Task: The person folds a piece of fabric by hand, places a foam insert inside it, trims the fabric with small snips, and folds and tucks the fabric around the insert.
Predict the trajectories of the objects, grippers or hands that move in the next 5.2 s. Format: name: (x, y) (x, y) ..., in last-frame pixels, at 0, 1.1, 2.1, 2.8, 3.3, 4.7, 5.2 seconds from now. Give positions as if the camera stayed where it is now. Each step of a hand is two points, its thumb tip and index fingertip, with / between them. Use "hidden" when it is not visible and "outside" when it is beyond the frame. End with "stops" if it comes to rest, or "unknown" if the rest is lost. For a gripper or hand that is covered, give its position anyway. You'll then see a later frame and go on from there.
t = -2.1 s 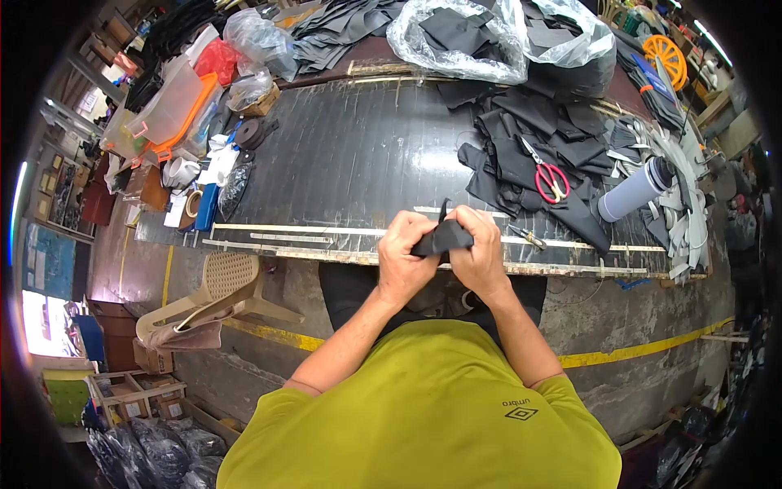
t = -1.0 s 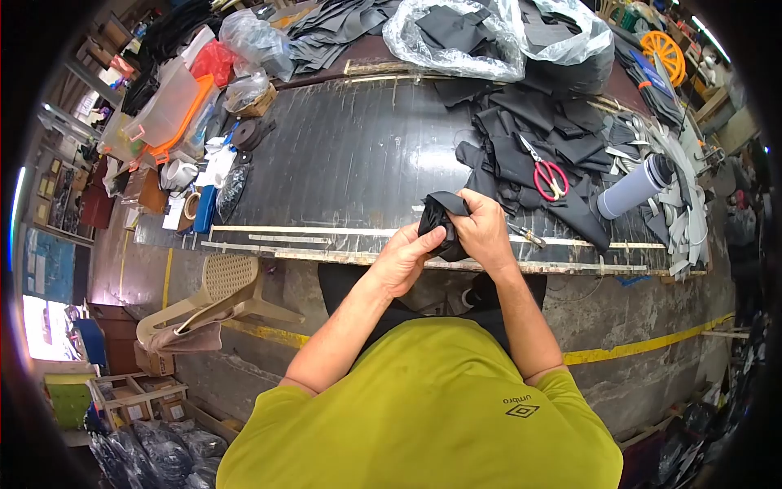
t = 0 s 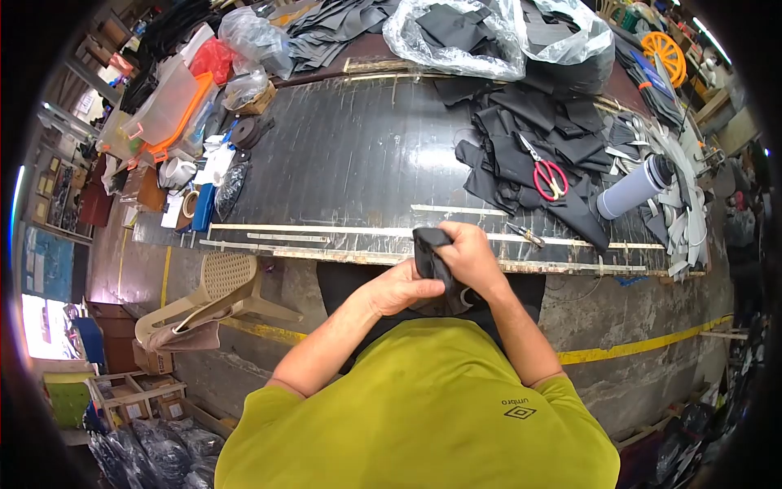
black fabric piece: (431, 257) (431, 231) (428, 236) (417, 234) (417, 237) (410, 235) (447, 232)
left hand: (438, 284)/(450, 266) (422, 230)/(436, 220) (422, 225)/(434, 223) (409, 221)/(424, 223) (400, 220)/(413, 219) (396, 231)/(378, 239) (446, 281)/(438, 277)
right hand: (430, 237)/(437, 241) (432, 218)/(432, 210) (451, 233)/(457, 230) (435, 247)/(442, 231) (443, 242)/(449, 237) (419, 265)/(433, 244) (449, 224)/(475, 238)

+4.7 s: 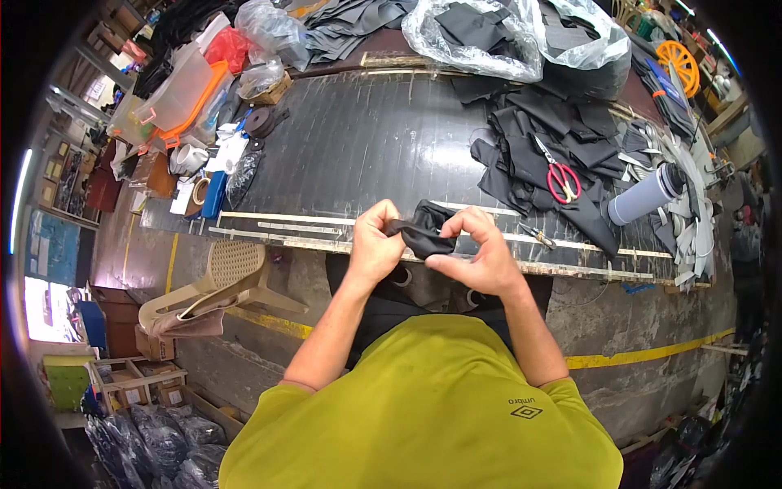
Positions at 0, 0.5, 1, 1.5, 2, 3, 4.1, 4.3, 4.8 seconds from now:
black fabric piece: (425, 230) (463, 229) (385, 190) (417, 221) (450, 179) (422, 278) (471, 199) (459, 203) (450, 196)
left hand: (411, 225)/(393, 232) (460, 277)/(452, 273) (350, 161)/(370, 163) (385, 177)/(405, 176) (409, 195)/(421, 196) (459, 241)/(460, 236) (415, 180)/(414, 168) (446, 200)/(445, 185) (411, 176)/(419, 201)
right hand: (434, 260)/(449, 239) (465, 220)/(490, 236) (482, 231)/(493, 232) (457, 233)/(461, 230) (458, 215)/(475, 207) (441, 308)/(432, 300) (519, 207)/(503, 213) (508, 212)/(484, 212) (477, 229)/(481, 206)

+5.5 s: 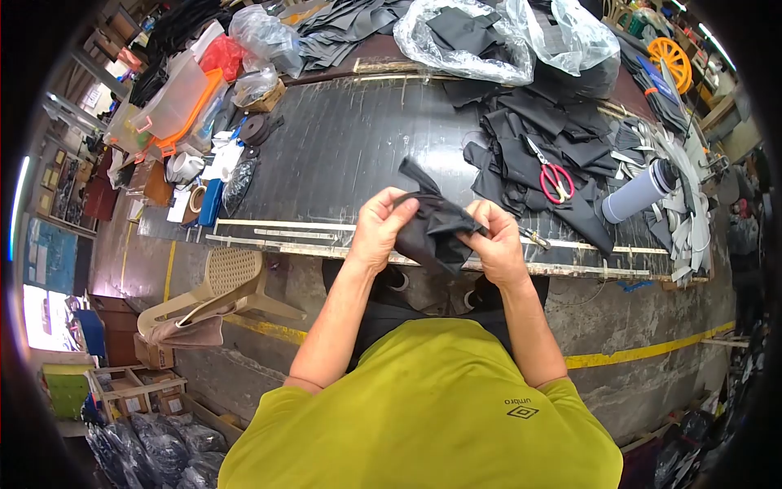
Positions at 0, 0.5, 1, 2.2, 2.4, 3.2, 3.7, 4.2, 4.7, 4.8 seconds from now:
black fabric piece: (434, 225) (439, 212) (433, 203) (420, 210) (412, 211) (407, 197) (419, 221) (436, 234) (450, 247) (451, 234)
left hand: (414, 204)/(416, 197) (414, 197)/(408, 199) (412, 206)/(387, 186) (396, 207)/(394, 194) (384, 208)/(383, 196) (374, 204)/(374, 204) (377, 214)/(382, 195) (390, 230)/(399, 213) (430, 225)/(421, 227) (427, 209)/(413, 215)
right hand: (459, 235)/(480, 229) (485, 212)/(496, 209) (473, 215)/(468, 213) (448, 232)/(461, 216) (475, 221)/(476, 213) (480, 214)/(486, 206) (494, 207)/(484, 208) (500, 209)/(500, 213) (479, 223)/(484, 208) (481, 226)/(488, 195)

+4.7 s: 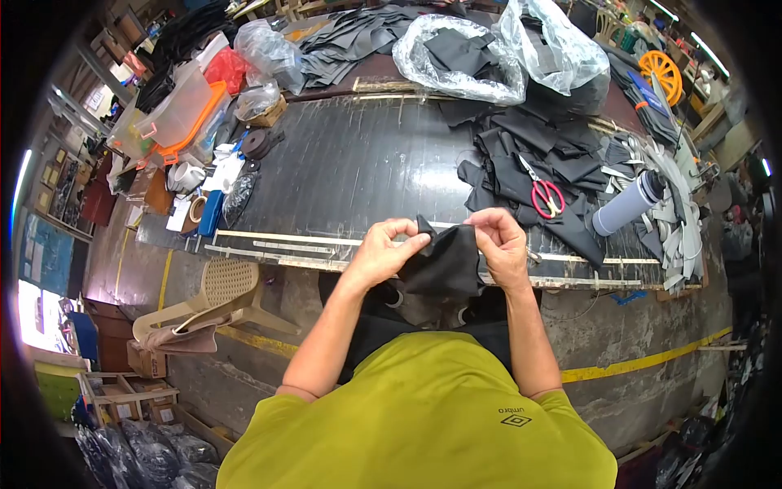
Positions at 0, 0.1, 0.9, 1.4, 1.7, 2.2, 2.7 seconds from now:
black fabric piece: (444, 259) (445, 247) (422, 240) (418, 238) (424, 245) (423, 247) (435, 261)
left hand: (425, 238)/(416, 240) (422, 223)/(409, 228) (396, 196)/(377, 166) (394, 204)/(372, 174) (416, 219)/(415, 199) (406, 215)/(407, 215) (424, 236)/(424, 231)
right hand: (472, 236)/(476, 221) (473, 239)/(480, 209) (489, 242)/(483, 227) (472, 257)/(477, 239) (443, 250)/(452, 214) (456, 251)/(462, 237) (443, 254)/(454, 233)

